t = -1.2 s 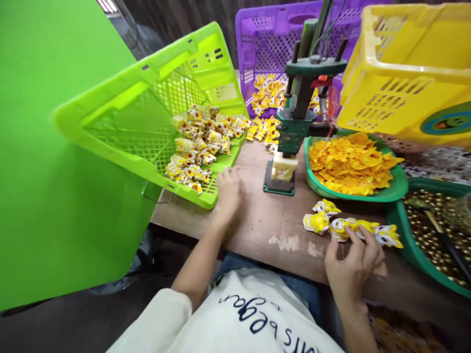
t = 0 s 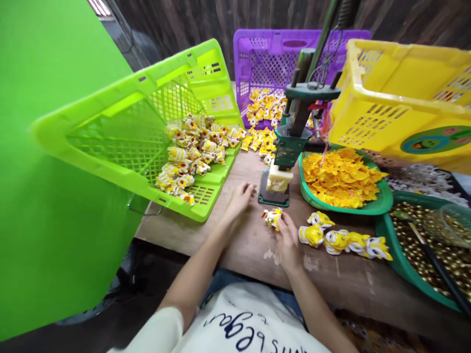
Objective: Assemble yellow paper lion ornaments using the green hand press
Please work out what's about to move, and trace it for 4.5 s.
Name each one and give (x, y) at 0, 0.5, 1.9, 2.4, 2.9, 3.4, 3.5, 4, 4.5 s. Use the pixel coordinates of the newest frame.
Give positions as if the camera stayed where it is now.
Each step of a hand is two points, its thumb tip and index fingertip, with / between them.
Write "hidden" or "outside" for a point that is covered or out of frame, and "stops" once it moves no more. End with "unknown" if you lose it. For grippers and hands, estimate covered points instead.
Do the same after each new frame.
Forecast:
yellow and white lion ornament body: (273, 218) (279, 232) (268, 235) (269, 238) (270, 239) (266, 224) (265, 224) (268, 229) (266, 233)
left hand: (255, 184)/(257, 186) (261, 141)/(258, 147) (256, 209)/(272, 213) (261, 211)/(276, 215) (265, 212)/(275, 214) (257, 201)/(272, 204) (258, 204)/(271, 207) (258, 204)/(274, 208) (263, 207)/(277, 213)
right hand: (277, 218)/(272, 212) (287, 232)/(279, 225) (263, 241)/(266, 224) (264, 243)/(265, 228) (262, 243)/(265, 225) (334, 196)/(331, 194) (336, 190)/(334, 190) (290, 219)/(284, 214) (283, 229)/(283, 217)

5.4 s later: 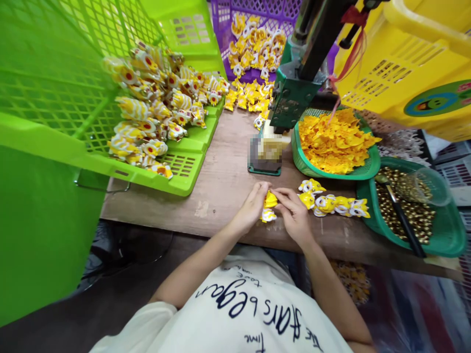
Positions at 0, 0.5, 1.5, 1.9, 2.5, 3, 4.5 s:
yellow and white lion ornament body: (269, 212) (268, 214) (268, 219) (268, 219) (270, 221) (272, 223) (261, 216)
small yellow plastic piece: (271, 200) (272, 201) (274, 208) (274, 207) (276, 209) (278, 211) (263, 202)
left hand: (268, 183)/(272, 187) (270, 187)/(271, 187) (272, 190)/(274, 190) (272, 190)/(276, 192) (275, 192)/(277, 191) (277, 192)/(281, 194) (272, 210)/(279, 187)
right hand: (277, 203)/(268, 190) (276, 203)/(269, 191) (276, 209)/(272, 195) (279, 208)/(273, 194) (281, 210)/(274, 196) (283, 212)/(277, 198) (269, 209)/(274, 182)

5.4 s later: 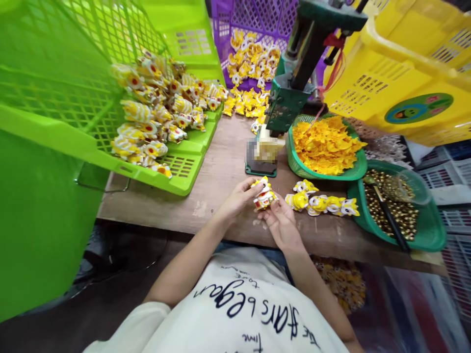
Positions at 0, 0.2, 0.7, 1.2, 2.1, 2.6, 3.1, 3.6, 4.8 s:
yellow and white lion ornament body: (264, 196) (270, 197) (278, 202) (279, 203) (262, 190) (274, 192) (270, 190) (268, 191) (264, 159)
yellow and white lion head piece: (261, 186) (266, 189) (272, 193) (274, 197) hidden hidden (269, 182) (268, 184) hidden
small yellow plastic piece: hidden hidden (277, 192) (279, 194) (265, 179) (269, 184) hidden hidden hidden
left hand: (266, 185)/(266, 186) (267, 191)/(271, 185) (271, 197)/(280, 187) (269, 178)/(282, 190) (261, 173)/(274, 177) (270, 179)/(269, 175) (272, 183)/(271, 175) (267, 186)/(269, 177) (251, 148)/(258, 144)
right hand: (272, 201)/(266, 193) (264, 203)/(273, 188) (271, 208)/(280, 196) (269, 205)/(283, 194) (268, 204)/(281, 188) (272, 197)/(282, 187) (282, 190)/(263, 193) (279, 194)/(263, 195) (286, 162)/(295, 148)

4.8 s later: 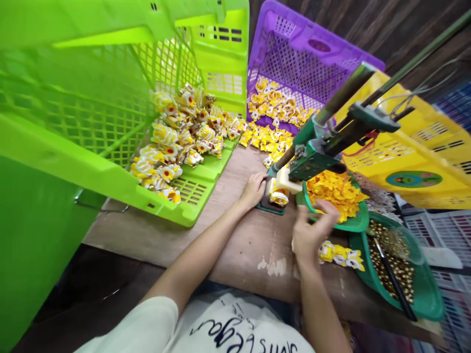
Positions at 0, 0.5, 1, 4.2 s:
yellow and white lion ornament body: (279, 197) (279, 197) (279, 197) (268, 246)
press lever with red knob: hidden hidden (391, 211) (340, 131)
left hand: (265, 181)/(271, 177) (265, 181)/(271, 176) (264, 179)/(269, 169) (257, 248)/(274, 252)

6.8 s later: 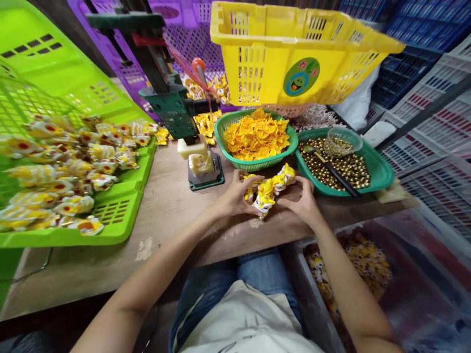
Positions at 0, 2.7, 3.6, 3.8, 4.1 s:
yellow and white lion ornament body: hidden hidden (167, 189) (189, 192) (209, 197)
left hand: (262, 218)/(262, 179) (158, 178)/(160, 174) (154, 183)/(177, 191) (175, 189)/(195, 198) (175, 163)/(175, 158)
right hand: (275, 201)/(293, 176) (265, 230)/(260, 227) (177, 205)/(173, 183) (186, 204)/(188, 188) (208, 205)/(207, 195)

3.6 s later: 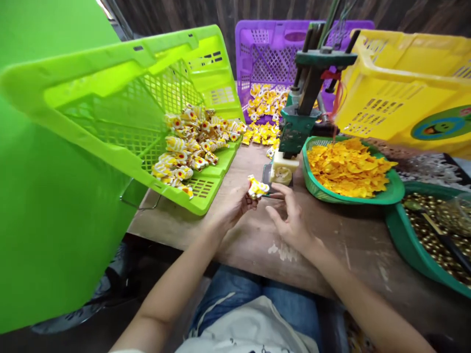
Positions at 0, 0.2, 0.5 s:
yellow and white lion ornament body: (257, 188) (275, 199) (281, 208)
left hand: (253, 180)/(261, 192) (270, 193)/(274, 205) (258, 163)/(259, 158)
right hand: (266, 208)/(269, 187) (268, 209)/(274, 194) (279, 215)/(280, 205)

